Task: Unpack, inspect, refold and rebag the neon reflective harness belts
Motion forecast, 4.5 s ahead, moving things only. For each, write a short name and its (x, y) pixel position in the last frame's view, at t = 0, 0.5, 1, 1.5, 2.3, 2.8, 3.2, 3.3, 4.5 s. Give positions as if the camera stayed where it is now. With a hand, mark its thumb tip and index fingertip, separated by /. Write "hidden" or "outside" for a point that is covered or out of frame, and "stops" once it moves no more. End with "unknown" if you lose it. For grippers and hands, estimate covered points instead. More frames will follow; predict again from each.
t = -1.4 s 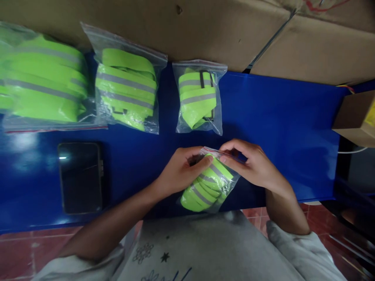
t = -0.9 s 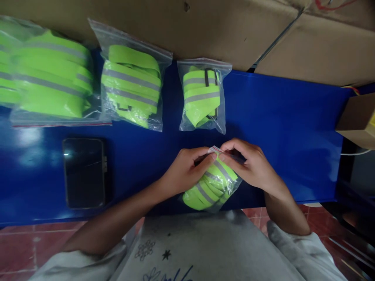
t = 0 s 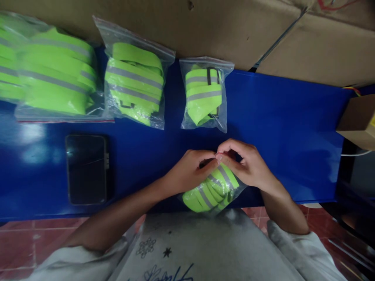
neon reflective harness belt: (211, 188) (225, 170) (227, 131) (252, 118) (253, 104) stops
clear zip bag: (214, 186) (229, 168) (233, 126) (256, 114) (255, 103) stops
bagged neon reflective belt: (9, 62) (9, 62) (9, 62) (9, 62) (124, 99) (217, 148) (209, 158) (210, 157) (331, 104)
left hand: (222, 159)/(216, 172) (227, 181)/(226, 156) (221, 158)/(213, 116) unknown
right hand: (218, 155)/(219, 158) (252, 138)/(249, 133) (229, 152)/(232, 133) (262, 123)/(259, 114) (262, 164)/(238, 128) (244, 138)/(228, 130) (235, 146)/(228, 143) (237, 146)/(228, 142) (343, 112)/(354, 90)

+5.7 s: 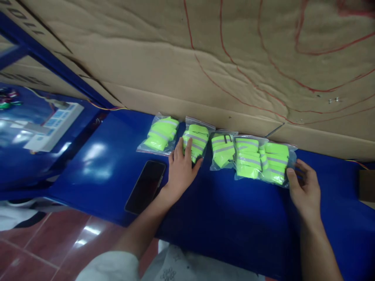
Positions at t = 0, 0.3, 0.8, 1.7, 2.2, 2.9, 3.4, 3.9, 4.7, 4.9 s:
neon reflective harness belt: (248, 158) (248, 158) (248, 158) (253, 157) (246, 184) (242, 188) (258, 193) (245, 192) (240, 187) (239, 187)
clear zip bag: (249, 157) (249, 157) (249, 157) (255, 157) (247, 181) (246, 186) (265, 194) (247, 201) (242, 190) (241, 190)
left hand: (202, 158)/(191, 139) (202, 158)/(191, 139) (223, 180)/(233, 168) (254, 176)/(260, 154) (235, 183)/(236, 168) (231, 175)/(225, 160) (226, 172)/(220, 161) (266, 273)/(249, 235) (246, 218)/(241, 222) (247, 219)/(240, 224)
right hand: (288, 170)/(297, 160) (286, 170)/(289, 160) (270, 171)/(291, 158) (286, 171)/(291, 162) (276, 179)/(268, 176) (276, 188)/(274, 194) (294, 204)/(290, 205) (249, 235)/(259, 226) (246, 227)/(252, 219) (247, 224)/(249, 222)

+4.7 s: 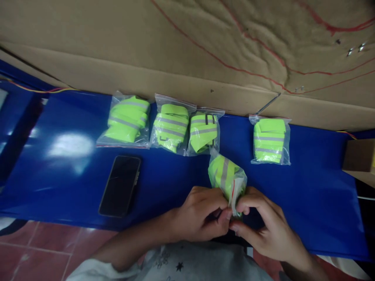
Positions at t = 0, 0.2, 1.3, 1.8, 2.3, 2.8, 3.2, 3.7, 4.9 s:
neon reflective harness belt: (226, 177) (225, 177) (235, 181) (234, 179) (229, 175) (230, 174) (234, 175) (228, 172) (235, 174)
clear zip bag: (228, 181) (227, 180) (239, 183) (239, 183) (234, 179) (233, 177) (236, 179) (231, 177) (153, 129)
left hand: (232, 215)/(226, 219) (232, 217)/(225, 221) (231, 195)/(232, 173) (220, 179)/(237, 173) (218, 179)/(240, 174) (217, 175)/(237, 167) (214, 176)/(235, 164) (219, 178)/(237, 167) (204, 181)/(201, 162)
right hand: (233, 221)/(239, 213) (233, 217)/(235, 216) (261, 186)/(269, 182) (253, 193)/(252, 173) (241, 191)/(238, 170) (238, 193)/(236, 170) (237, 191)/(235, 168) (227, 183)/(230, 169) (244, 190)/(249, 179)

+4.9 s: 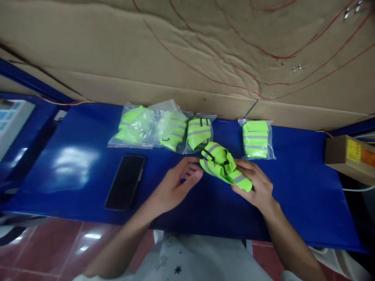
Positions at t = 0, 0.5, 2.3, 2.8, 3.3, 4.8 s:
neon reflective harness belt: (224, 165) (212, 170) (208, 167) (190, 184) (227, 193) (224, 181)
left hand: (196, 167)/(194, 155) (208, 175)/(205, 164) unknown
right hand: (233, 180)/(234, 167) (214, 193)/(225, 166) (260, 201)/(262, 179) unknown

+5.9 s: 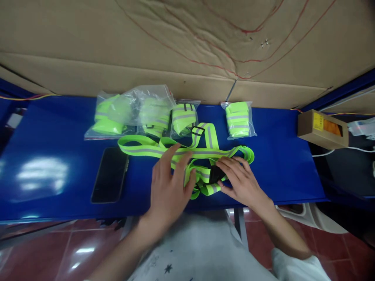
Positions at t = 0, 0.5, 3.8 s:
left hand: (197, 174)/(197, 158) (206, 179)/(208, 174) unknown
right hand: (219, 180)/(213, 164) (216, 182)/(208, 170) unknown

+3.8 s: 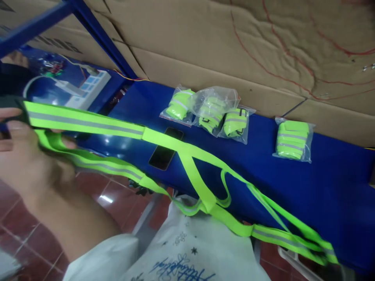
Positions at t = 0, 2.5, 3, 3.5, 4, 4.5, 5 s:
neon reflective harness belt: hidden (228, 177) (231, 173) (244, 178) (245, 174) (246, 175) (243, 179)

